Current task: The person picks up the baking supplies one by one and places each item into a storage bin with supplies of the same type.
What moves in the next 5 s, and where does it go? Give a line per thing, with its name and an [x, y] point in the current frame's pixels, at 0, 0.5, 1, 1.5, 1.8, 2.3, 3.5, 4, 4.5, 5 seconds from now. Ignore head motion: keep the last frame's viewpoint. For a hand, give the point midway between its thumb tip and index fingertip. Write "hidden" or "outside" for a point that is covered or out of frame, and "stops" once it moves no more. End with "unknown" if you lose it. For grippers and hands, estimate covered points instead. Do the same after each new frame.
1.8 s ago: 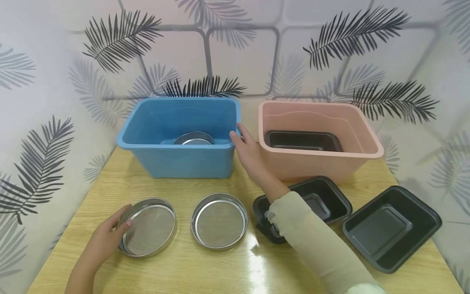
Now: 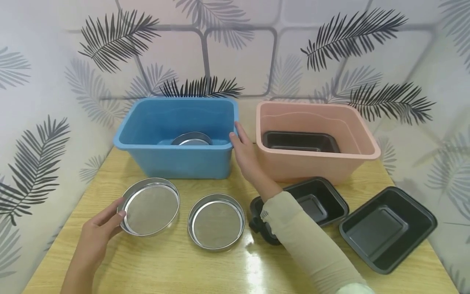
round metal sieve: [148, 207] [154, 200] [151, 180] [154, 147] [163, 134] [174, 119] [195, 134] [193, 136] stops
left hand: [136, 201] [140, 193] [134, 173] [138, 141] [147, 126] [160, 110] [191, 121] [190, 126] [190, 119] [188, 117]

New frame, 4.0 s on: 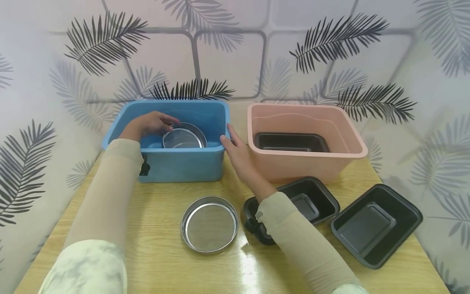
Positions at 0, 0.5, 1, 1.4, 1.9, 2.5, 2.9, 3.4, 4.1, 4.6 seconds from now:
round metal sieve: [210, 225] [210, 225] [210, 225] [210, 225] [210, 225] [210, 225] [210, 225] [211, 226] [207, 223] [197, 214]
left hand: [181, 129] [181, 121] [180, 120] [173, 130] [166, 170] [188, 199] [195, 208] [197, 211] [194, 207] [182, 201]

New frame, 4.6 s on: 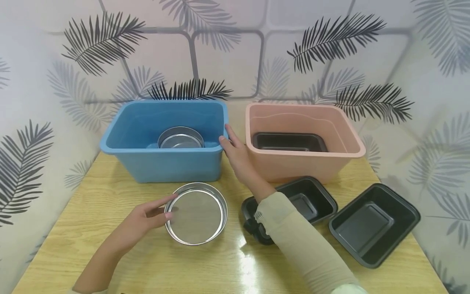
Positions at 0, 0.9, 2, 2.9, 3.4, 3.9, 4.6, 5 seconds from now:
round metal sieve: [195, 214] [175, 175] [171, 133] [179, 125] [180, 134] [180, 136] [182, 135] [186, 135]
left hand: [180, 201] [157, 166] [157, 127] [170, 118] [173, 127] [174, 130] [170, 124] [175, 123]

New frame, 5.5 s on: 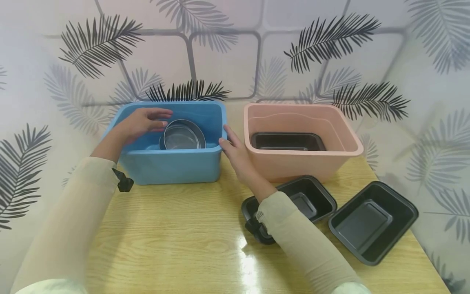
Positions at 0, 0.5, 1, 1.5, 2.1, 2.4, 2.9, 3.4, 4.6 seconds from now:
black rectangular loaf pan: [295, 203] [295, 203] [295, 203] [295, 203] [295, 203] [295, 203] [295, 203] [288, 215] [288, 212]
left hand: [176, 121] [179, 124] [184, 145] [208, 178] [240, 194] [243, 194] [248, 195] [252, 198] [252, 200]
right hand: [224, 132] [225, 133] [231, 141] [261, 148] [321, 135] [344, 130] [346, 135] stops

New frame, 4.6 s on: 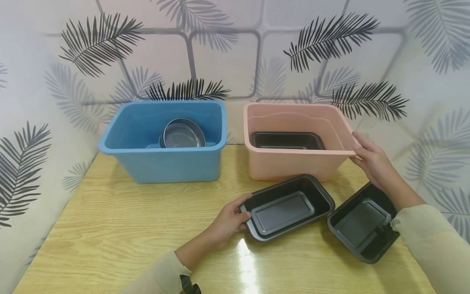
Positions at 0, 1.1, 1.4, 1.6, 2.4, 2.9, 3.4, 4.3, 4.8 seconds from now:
black rectangular loaf pan: [287, 207] [286, 203] [288, 192] [289, 179] [296, 137] [299, 119] [295, 130] [294, 134] [296, 141]
left hand: [251, 199] [245, 189] [243, 177] [243, 165] [253, 128] [261, 112] [266, 117] [271, 121] [272, 115]

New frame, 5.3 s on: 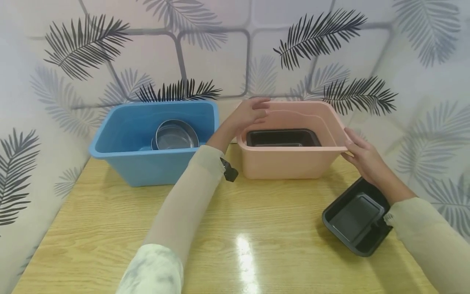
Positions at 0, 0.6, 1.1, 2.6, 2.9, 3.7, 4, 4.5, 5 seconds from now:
black rectangular loaf pan: [363, 215] [363, 215] [363, 215] [363, 215] [364, 215] [350, 213] [343, 215] [330, 219] [310, 219]
left hand: [269, 109] [290, 132] [301, 170] [331, 209] [332, 209] [313, 202] [305, 201] [288, 201] [272, 198]

